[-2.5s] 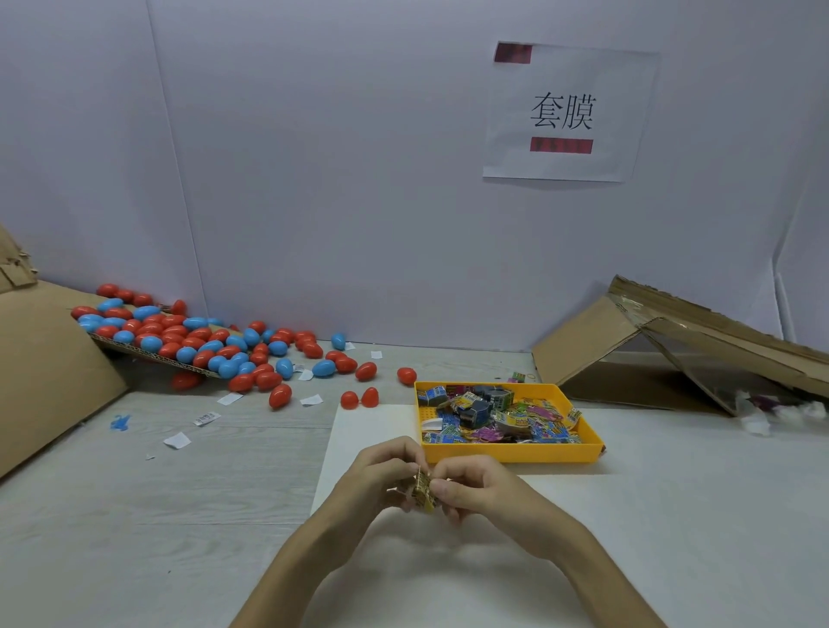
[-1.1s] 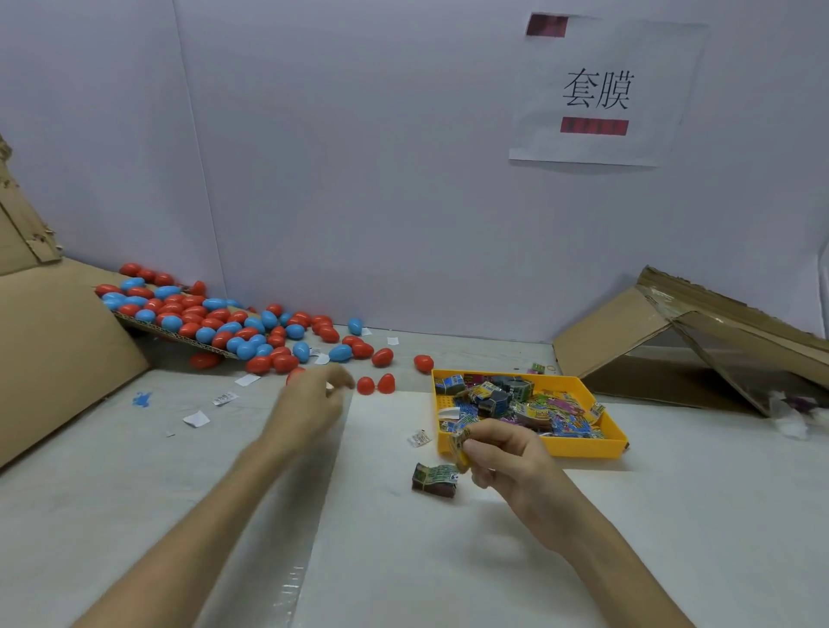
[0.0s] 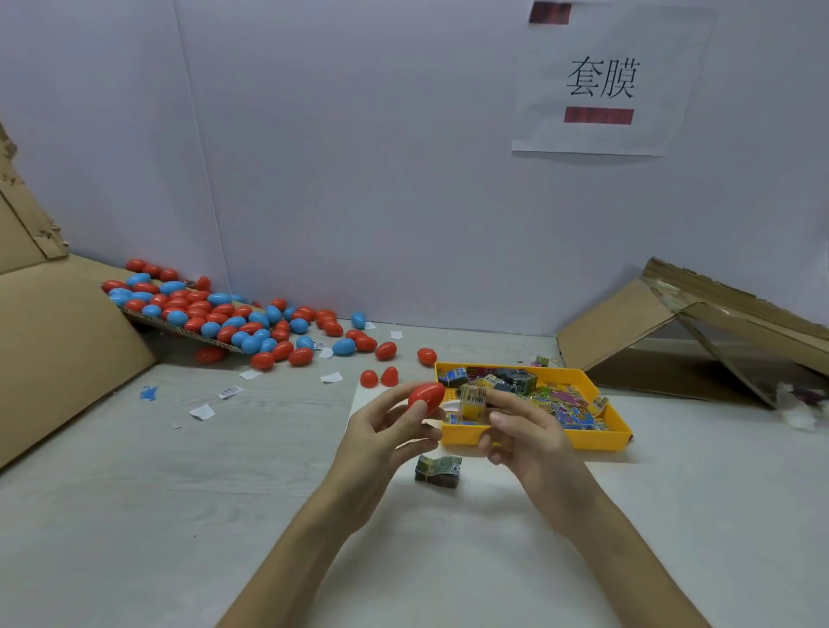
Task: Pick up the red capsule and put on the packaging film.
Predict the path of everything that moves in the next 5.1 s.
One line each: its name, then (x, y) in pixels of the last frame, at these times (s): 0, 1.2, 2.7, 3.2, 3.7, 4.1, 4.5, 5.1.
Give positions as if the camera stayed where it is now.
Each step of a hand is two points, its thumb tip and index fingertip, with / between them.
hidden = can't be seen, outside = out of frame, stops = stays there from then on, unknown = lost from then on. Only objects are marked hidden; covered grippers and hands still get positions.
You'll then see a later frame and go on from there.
red egg-shaped capsule: (426, 396) (439, 429) (439, 441) (433, 432) stops
yellow printed film sleeve: (473, 403) (468, 419) (456, 432) (450, 419) (446, 418) (448, 425) stops
left hand: (429, 399)/(435, 380) (449, 430)/(450, 412) (458, 445)/(454, 416) (450, 435)/(443, 414) (442, 425)/(437, 408) (443, 434)/(440, 412) (450, 435)/(442, 409) (451, 433)/(436, 410)
right hand: (485, 420)/(468, 395) (472, 428)/(462, 417) (464, 431)/(452, 439) (459, 433)/(450, 421) (452, 431)/(448, 422) (452, 436)/(446, 432) (455, 431)/(446, 431) (459, 429)/(442, 432)

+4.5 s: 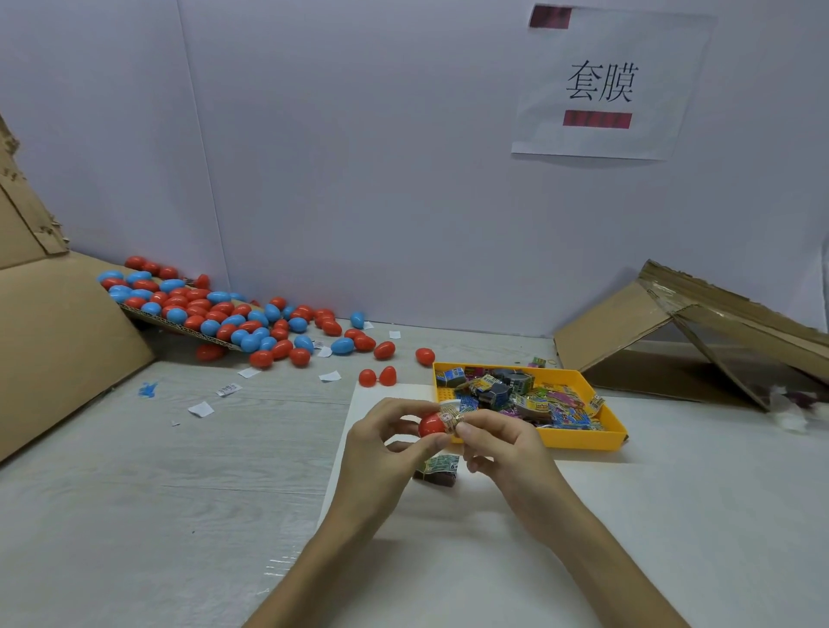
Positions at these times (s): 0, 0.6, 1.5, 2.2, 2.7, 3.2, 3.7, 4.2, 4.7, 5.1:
red egg-shaped capsule: (435, 426) (432, 424) (432, 422) (442, 415) (438, 416) (441, 417) (437, 417) (441, 421) (467, 402) (533, 362)
yellow printed film sleeve: (451, 422) (448, 422) (439, 417) (441, 409) (437, 413) (439, 414) (437, 416) (440, 418) (467, 401) (535, 359)
left hand: (448, 432)/(440, 406) (449, 430)/(435, 407) (444, 426)/(431, 416) (432, 413)/(440, 400) (432, 408)/(447, 391) (433, 410)/(444, 397) (435, 405)/(437, 374) (432, 411)/(446, 391) (420, 413)/(427, 379) (447, 480)/(460, 451)
right hand: (453, 428)/(445, 428) (457, 426)/(440, 430) (424, 446)/(447, 391) (449, 435)/(457, 398) (448, 431)/(446, 396) (450, 434)/(460, 395) (446, 428)/(452, 388) (449, 432)/(456, 393) (476, 409)/(477, 386) (534, 367)/(522, 362)

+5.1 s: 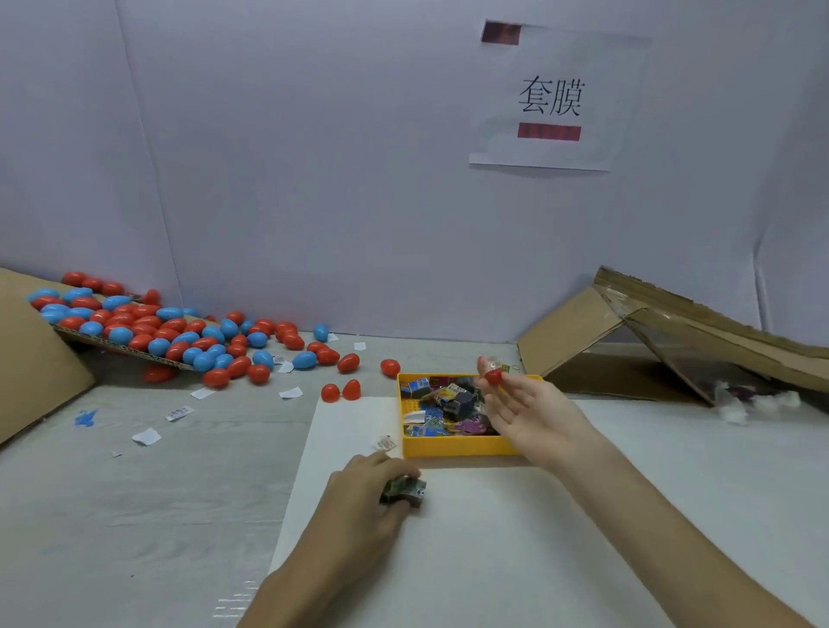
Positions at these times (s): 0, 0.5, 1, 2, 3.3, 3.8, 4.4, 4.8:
red egg-shaped capsule: (492, 372) (742, 340) hidden hidden hidden hidden hidden hidden
yellow printed film sleeve: (494, 369) (742, 340) hidden hidden hidden hidden hidden hidden
green printed film sleeve: (407, 486) (407, 479) (398, 486) (403, 486) (412, 473) (409, 458) (403, 464) (402, 462)
left hand: (412, 495)/(425, 465) (400, 489)/(415, 451) (406, 496)/(408, 443) (405, 501)/(413, 460) (407, 463)/(417, 463) (405, 459)/(408, 458) (398, 452)/(400, 469) (393, 455)/(395, 468)
right hand: (495, 375)/(484, 371) (479, 360)/(465, 364) (405, 463)/(429, 482) (406, 468)/(413, 481) (416, 447)/(412, 440) (408, 449)/(415, 455) (408, 455)/(406, 417) (411, 448)/(404, 421)

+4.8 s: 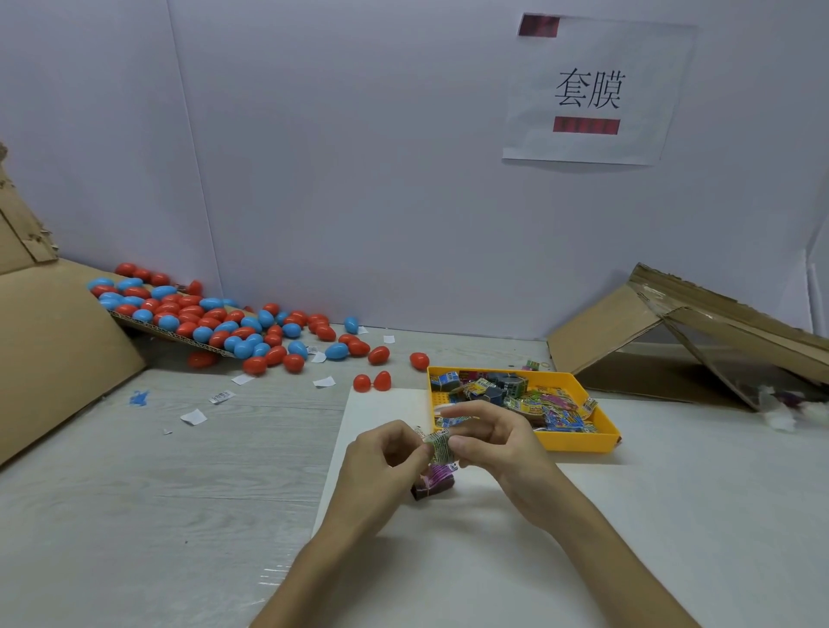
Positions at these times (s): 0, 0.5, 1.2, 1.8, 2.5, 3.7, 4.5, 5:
green printed film sleeve: (440, 448) (446, 428) (448, 409) (450, 410) (450, 415) (441, 424) stops
red egg-shaped capsule: (378, 355) (378, 355) (382, 353) (378, 343) (420, 413) (425, 431) (433, 432) (431, 427)
left hand: (425, 444)/(427, 456) (422, 427)/(424, 434) (386, 355)/(380, 336) (386, 334)/(387, 334) (414, 399)/(429, 396) (423, 410)/(431, 409) (434, 424)/(440, 409) (432, 424)/(436, 403)
right hand: (444, 437)/(437, 411) (455, 425)/(445, 401) (471, 409)/(453, 384) (475, 407)/(455, 384) (478, 406)/(456, 378) (451, 427)/(453, 395) stops

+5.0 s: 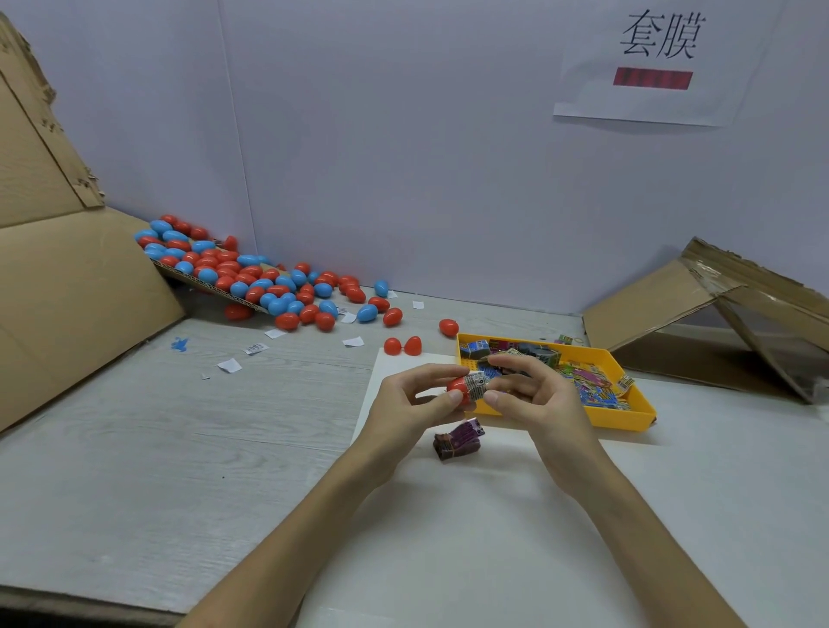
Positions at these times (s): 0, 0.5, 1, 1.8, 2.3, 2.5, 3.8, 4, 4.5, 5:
green printed film sleeve: (475, 386) (476, 386) (477, 388) (515, 371) (501, 389) (499, 390) (499, 399) (494, 407) (484, 393) (473, 397)
red egg-shaped capsule: (462, 390) (462, 392) (461, 391) (469, 391) (488, 413) (483, 404) (439, 406) (439, 405) (432, 410) (428, 412)
left hand: (462, 388)/(468, 367) (464, 384)/(469, 361) (460, 384)/(470, 365) (463, 388)/(473, 373) (482, 402)/(495, 389) (473, 393)/(492, 383) (490, 409)/(488, 393) (490, 411)/(489, 396) (471, 394)/(474, 405) (457, 400)/(461, 409)
right hand: (482, 393)/(487, 357) (478, 395)/(478, 364) (488, 379)/(481, 365) (518, 371)/(521, 371) (491, 382)/(500, 378) (489, 387)/(492, 365) (478, 388)/(478, 370) (465, 395)/(465, 370) (470, 402)/(457, 369) (486, 388)/(477, 367)

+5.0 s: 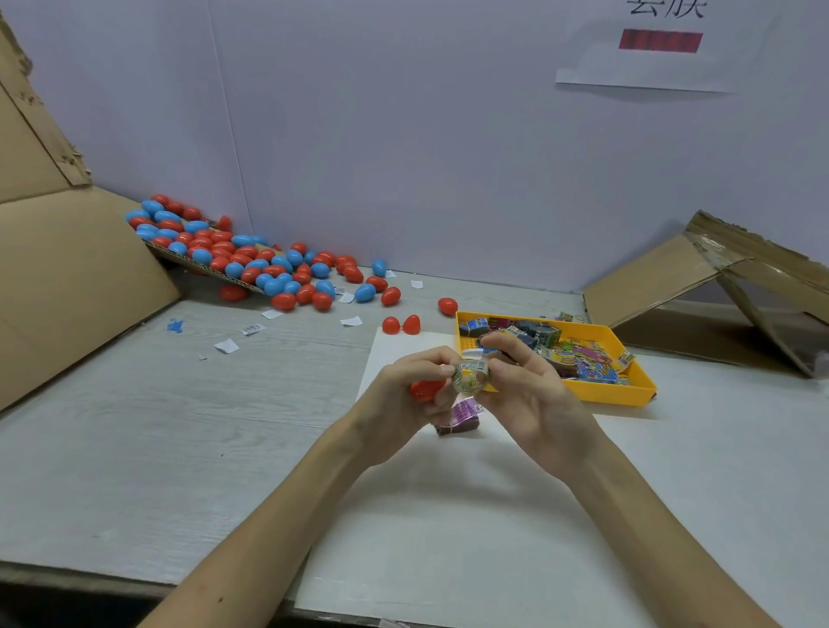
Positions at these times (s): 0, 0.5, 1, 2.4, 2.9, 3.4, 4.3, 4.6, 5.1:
green printed film sleeve: (471, 372) (484, 368) (483, 355) (478, 356) (470, 360) (468, 358) (459, 341) stops
red egg-shaped capsule: (426, 387) (441, 392) (451, 355) (458, 357) (454, 362) (457, 361) (462, 354) stops
left hand: (455, 375)/(459, 385) (469, 370)/(482, 380) (451, 347)/(462, 326) (460, 353)/(464, 334) (462, 364)/(466, 341) (467, 360)/(462, 345) (447, 346)/(464, 343) (453, 348)/(471, 343) (452, 340)/(479, 338)
right hand: (484, 363)/(476, 342) (488, 367)/(479, 335) (493, 356)/(490, 326) (487, 359)/(486, 334) (480, 367)/(483, 346) (477, 366)/(477, 350) (468, 368)/(478, 340) stops

